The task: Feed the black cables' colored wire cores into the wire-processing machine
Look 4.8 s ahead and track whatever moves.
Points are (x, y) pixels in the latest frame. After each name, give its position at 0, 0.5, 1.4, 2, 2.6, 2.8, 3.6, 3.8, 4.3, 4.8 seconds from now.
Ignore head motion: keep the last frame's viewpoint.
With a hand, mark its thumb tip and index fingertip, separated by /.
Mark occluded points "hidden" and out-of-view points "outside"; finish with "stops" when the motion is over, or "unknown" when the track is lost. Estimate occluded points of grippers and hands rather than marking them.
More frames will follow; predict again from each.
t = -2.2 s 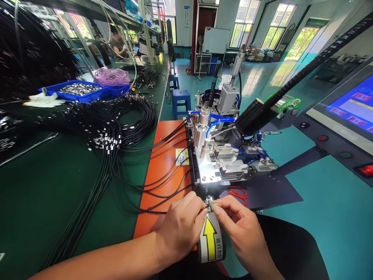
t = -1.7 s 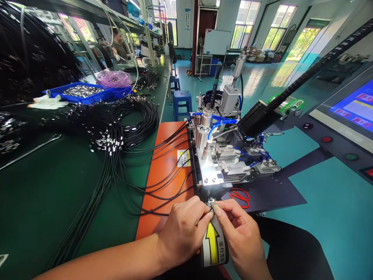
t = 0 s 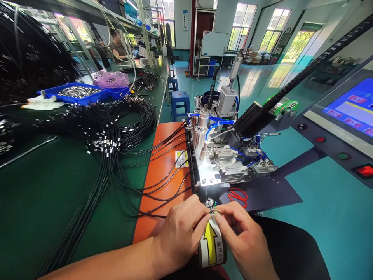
left hand: (208, 216)/(211, 220) (209, 220)/(212, 225) (208, 216)/(210, 222) (208, 215)/(210, 220) (198, 208)/(211, 207) (199, 208)/(210, 207) (199, 210)/(208, 207) stops
right hand: (216, 215)/(214, 218) (216, 214)/(218, 222) (229, 204)/(226, 214) (219, 204)/(222, 218) (216, 197)/(218, 210) (216, 197)/(217, 209) (216, 198)/(217, 209) (215, 198)/(216, 209) (216, 206)/(213, 215) (217, 204)/(215, 214)

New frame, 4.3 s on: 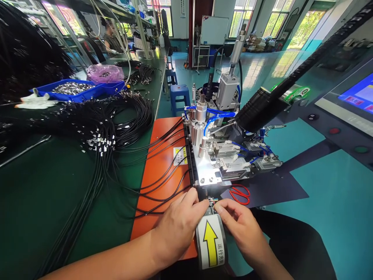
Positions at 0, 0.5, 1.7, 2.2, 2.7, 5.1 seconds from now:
black cable with colored cores: (149, 212) (149, 212) (150, 212) (150, 212) (150, 211) (157, 199)
left hand: (201, 211)/(210, 209) (201, 212)/(211, 206) (200, 212)/(210, 208) (202, 211)/(212, 205) (200, 211)/(205, 212) (73, 214)/(72, 223)
right hand: (217, 206)/(214, 214) (218, 204)/(216, 214) (218, 199)/(214, 200) (217, 195)/(217, 205) (216, 195)/(215, 206) unknown

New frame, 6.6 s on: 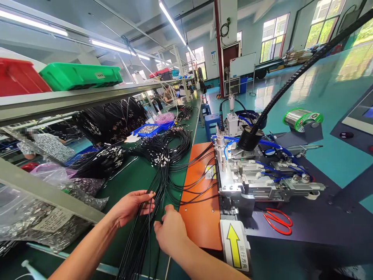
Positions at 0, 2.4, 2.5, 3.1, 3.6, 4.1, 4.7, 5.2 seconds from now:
bunch of black cables: (146, 208) (180, 202) (174, 204) (183, 195) (182, 196) (181, 195) (181, 198) (181, 203)
left hand: (157, 196)/(153, 196) (218, 236)/(230, 230) (210, 229)/(220, 222) (226, 220)/(228, 220) (224, 216)/(224, 225) (224, 217)/(224, 225) (228, 215)/(223, 220) (230, 213)/(231, 219)

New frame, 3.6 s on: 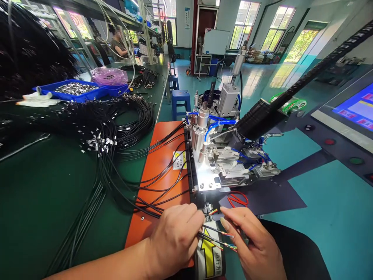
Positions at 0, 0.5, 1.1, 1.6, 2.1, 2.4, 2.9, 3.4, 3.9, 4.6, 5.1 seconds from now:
bunch of black cables: (135, 206) (133, 206) (132, 212) (132, 221) stops
left hand: (198, 224)/(198, 236) (199, 225)/(198, 235) (203, 222)/(197, 231) (206, 220)/(207, 227) (206, 220)/(203, 228) (205, 219)/(203, 226) (205, 219)/(204, 226) (204, 218)/(202, 226) (204, 221)/(202, 229) stops
right hand: (226, 225)/(219, 212) (225, 227)/(217, 213) (233, 225)/(226, 221) (233, 231)/(226, 222) (227, 229)/(219, 213) (225, 230)/(218, 216) (219, 222)/(215, 227) (218, 221)/(217, 219) (214, 220)/(216, 222) (215, 220)/(215, 228) (213, 217)/(214, 224)

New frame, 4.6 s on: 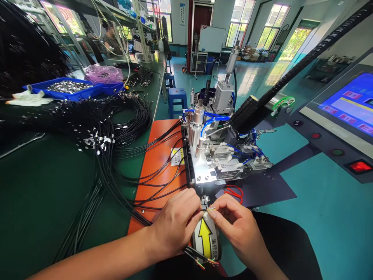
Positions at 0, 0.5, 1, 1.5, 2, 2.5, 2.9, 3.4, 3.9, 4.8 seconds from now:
black cable with colored cores: (205, 210) (205, 209) (205, 211) (204, 209) (206, 205) (205, 207) (207, 205) (208, 204) (207, 203) (205, 199)
left hand: (201, 210)/(197, 219) (198, 210)/(198, 217) (199, 211)/(199, 218) (199, 210)/(198, 216) (203, 207)/(205, 213) (202, 209)/(202, 216) (204, 211)/(207, 217) (204, 209)/(209, 211) (202, 208)/(209, 210) (194, 204)/(205, 203)
right hand: (211, 210)/(212, 217) (209, 207)/(210, 214) (210, 211)/(212, 217) (208, 205)/(209, 212) (211, 205)/(210, 210) (210, 205)/(211, 214) (212, 205)/(211, 211) (219, 197)/(217, 207) (215, 198)/(216, 210) (212, 195)/(211, 205)

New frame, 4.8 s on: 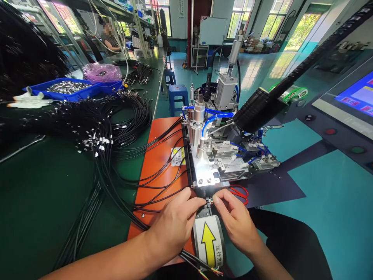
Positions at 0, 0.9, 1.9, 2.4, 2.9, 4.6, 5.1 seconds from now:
black cable with colored cores: (208, 201) (208, 203) (207, 204) (207, 203) (208, 203) (161, 198) (161, 198)
left hand: (196, 208)/(208, 207) (196, 212)/(205, 209) (199, 210)/(206, 209) (199, 210)/(204, 211) (199, 210)/(206, 208) (205, 237)/(203, 242) (206, 215)/(206, 220)
right hand: (215, 197)/(214, 208) (218, 201)/(213, 211) (216, 202)/(218, 213) (216, 199)/(210, 202) (216, 198)/(215, 207) (216, 257)/(221, 273) (228, 220)/(227, 203)

